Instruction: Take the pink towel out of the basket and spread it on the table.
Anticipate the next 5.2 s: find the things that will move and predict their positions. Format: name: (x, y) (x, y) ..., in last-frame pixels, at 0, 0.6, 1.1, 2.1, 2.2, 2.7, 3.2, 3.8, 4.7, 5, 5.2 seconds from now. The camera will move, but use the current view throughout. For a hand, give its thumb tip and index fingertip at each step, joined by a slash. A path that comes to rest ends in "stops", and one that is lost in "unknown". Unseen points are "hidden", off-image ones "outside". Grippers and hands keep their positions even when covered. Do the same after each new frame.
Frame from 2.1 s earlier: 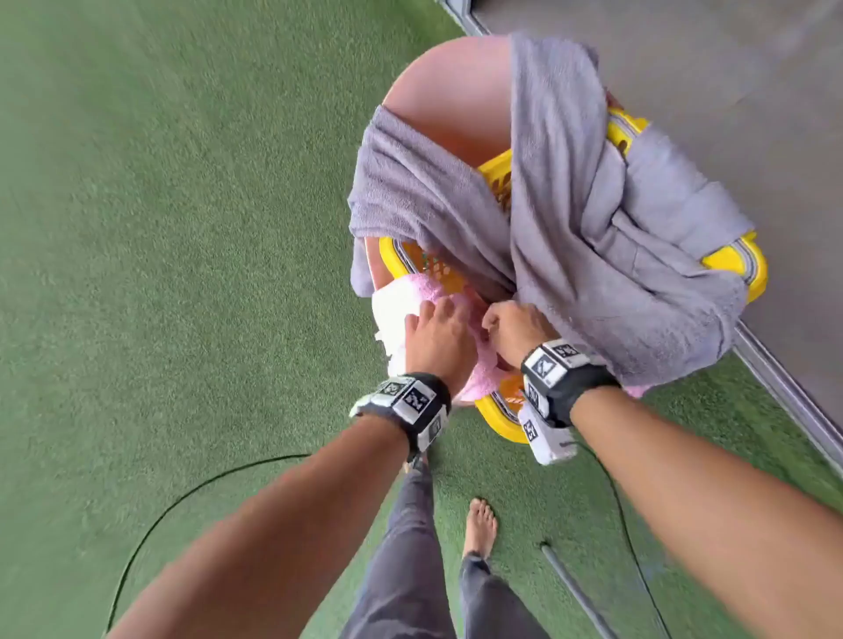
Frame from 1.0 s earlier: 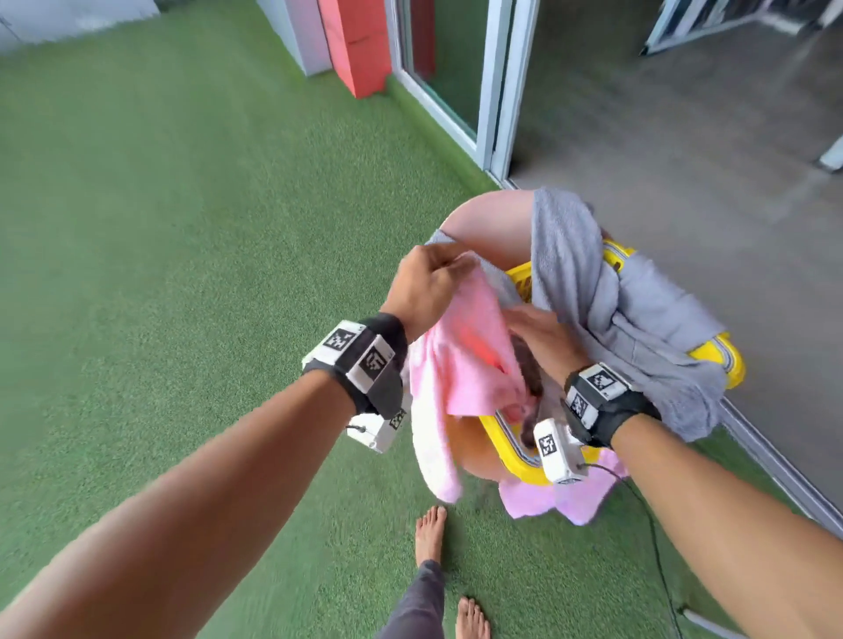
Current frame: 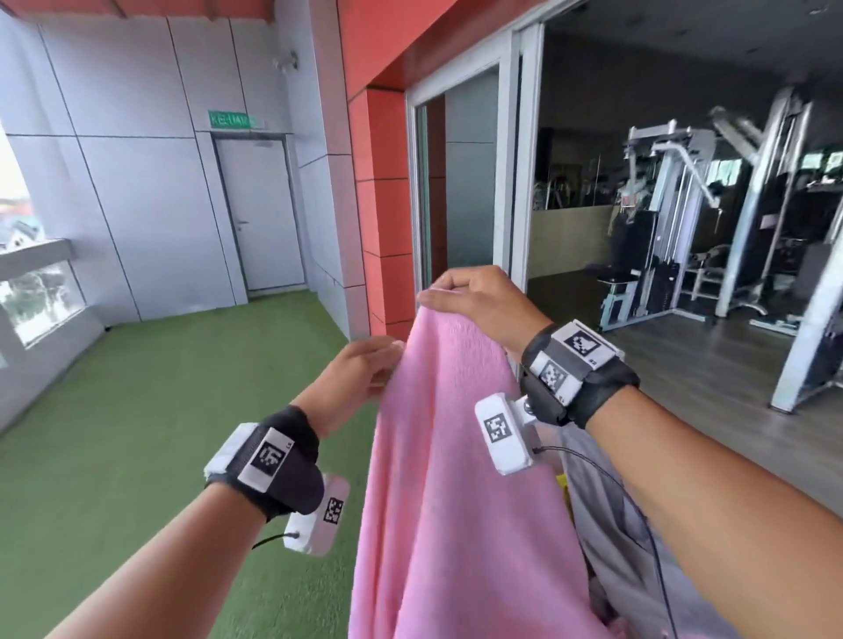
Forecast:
pink towel: (461, 501) (391, 575) outside outside outside outside (320, 605) outside (321, 622) outside outside
left hand: (405, 349)/(413, 366) (360, 364)/(363, 387) (334, 408)/(323, 445) (310, 439)/(304, 472) (329, 439)/(325, 474) (328, 454)/(342, 501) (313, 461)/(306, 505) (343, 459)/(305, 508) (319, 469)/(310, 499) (328, 466)/(307, 506) (322, 454)/(294, 495)
right hand: (417, 299)/(427, 309) (376, 359)/(382, 365) (332, 454)/(344, 473) (313, 479)/(343, 496) (314, 476)/(323, 501) (336, 441)/(339, 457) (371, 394)/(365, 410) (306, 530)/(324, 528) (359, 418)/(348, 423) (322, 466)/(333, 474) (333, 452)/(337, 462)

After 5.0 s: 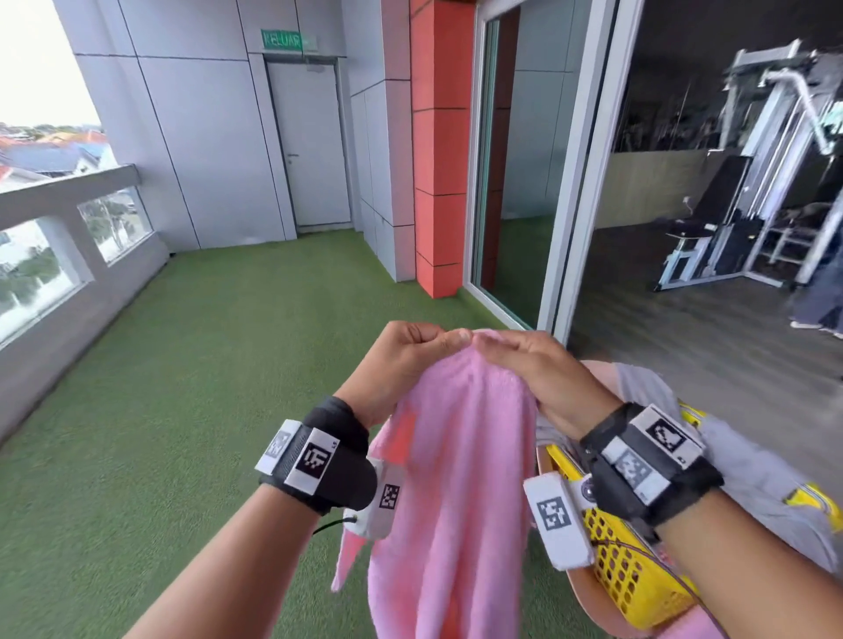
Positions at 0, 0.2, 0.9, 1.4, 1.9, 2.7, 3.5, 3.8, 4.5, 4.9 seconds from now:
pink towel: (457, 487) (460, 479) (452, 495) (475, 470) (476, 503) (522, 504) outside outside outside outside
left hand: (479, 338)/(446, 377) (470, 328)/(433, 368) (466, 330)/(422, 366) (481, 348)/(462, 380) (466, 359)/(470, 371) (522, 427)/(495, 456) (718, 492)/(682, 503) outside/(804, 577) outside outside
right hand: (468, 340)/(461, 357) (477, 329)/(468, 345) (456, 369)/(449, 373) (511, 326)/(499, 336) (483, 360)/(475, 363) (599, 357)/(590, 378) (700, 520)/(713, 557) outside outside outside

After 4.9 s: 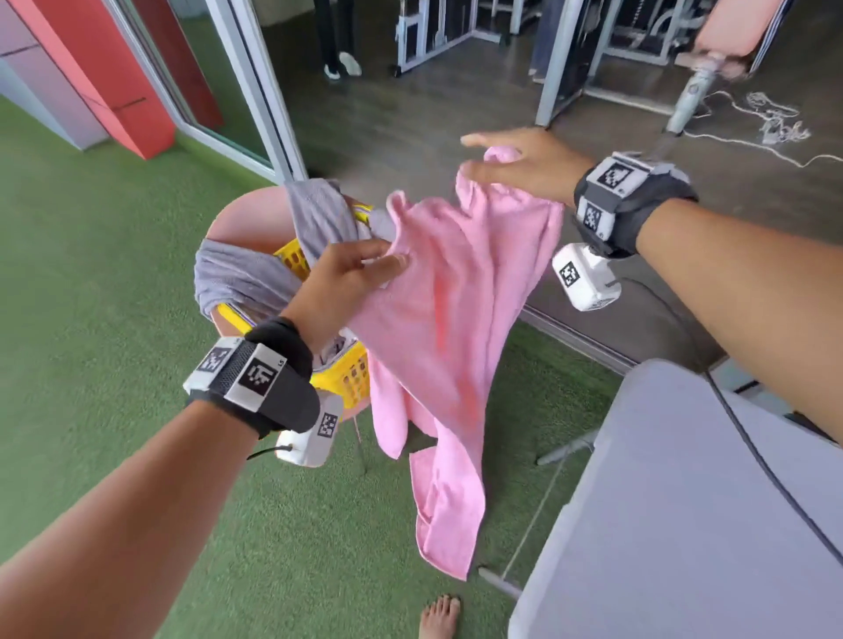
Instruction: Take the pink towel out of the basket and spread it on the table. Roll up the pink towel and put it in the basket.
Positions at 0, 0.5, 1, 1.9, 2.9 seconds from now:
pink towel: (454, 323) (609, 466) (733, 558) outside outside
left hand: (409, 261)/(400, 279) (641, 592)/(638, 608) outside outside outside
right hand: (462, 166)/(465, 153) (703, 410)/(712, 412) outside outside outside

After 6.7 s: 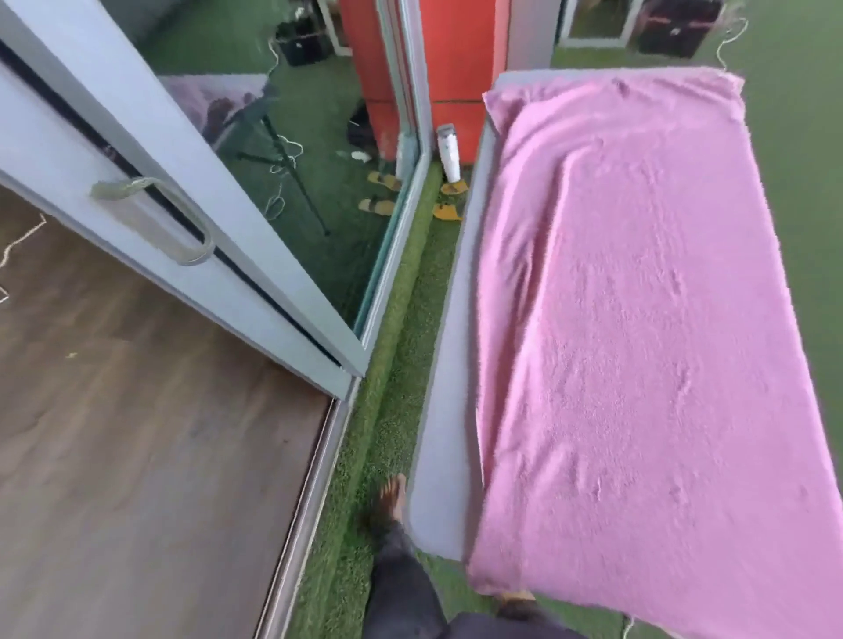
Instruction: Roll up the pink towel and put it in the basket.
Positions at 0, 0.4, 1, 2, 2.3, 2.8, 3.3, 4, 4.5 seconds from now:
pink towel: (645, 356) (645, 356) (624, 325) (611, 360) (595, 374) (588, 364) (566, 287) (557, 247) (566, 266)

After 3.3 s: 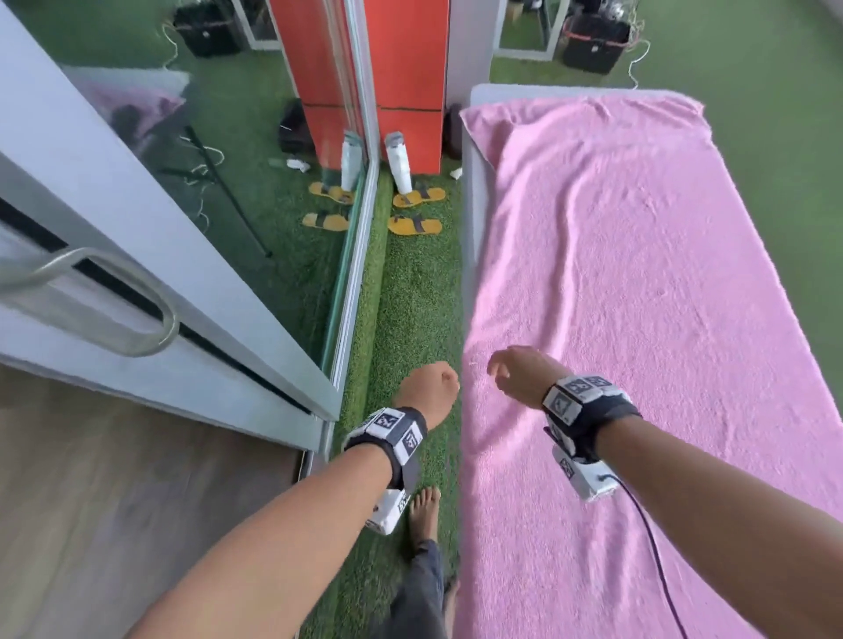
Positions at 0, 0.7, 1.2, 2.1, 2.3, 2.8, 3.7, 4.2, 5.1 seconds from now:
pink towel: (632, 343) (585, 285) (594, 304) (643, 367) stops
left hand: (451, 378)/(456, 383) (468, 335)/(465, 333) (464, 339)/(455, 338) unknown
right hand: (504, 374)/(486, 374) (479, 296)/(468, 292) (472, 247)/(468, 244) unknown

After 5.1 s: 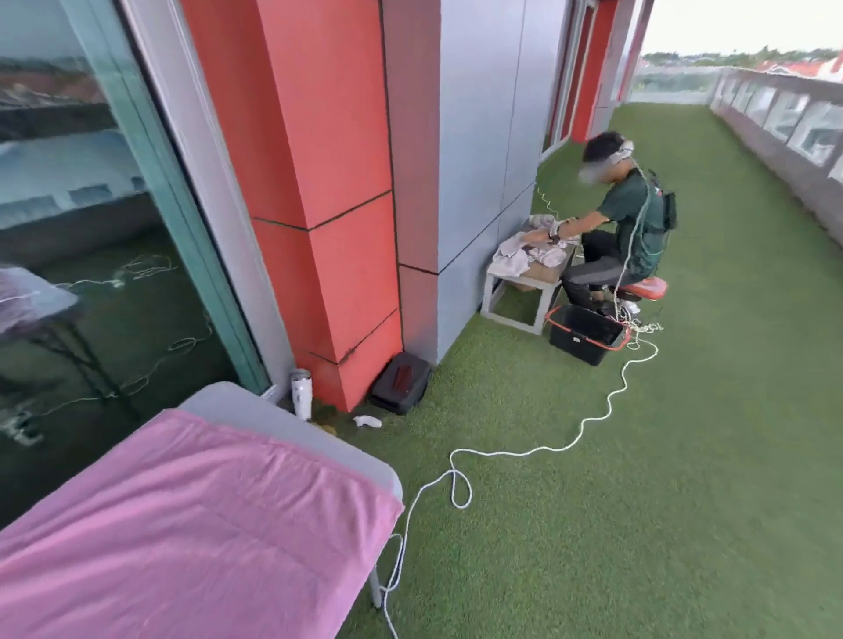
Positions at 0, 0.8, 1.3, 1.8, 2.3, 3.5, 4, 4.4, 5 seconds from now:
pink towel: (204, 540) (204, 540) (204, 540) (204, 540) (92, 569) (100, 556) (90, 566) (82, 561) (91, 565)

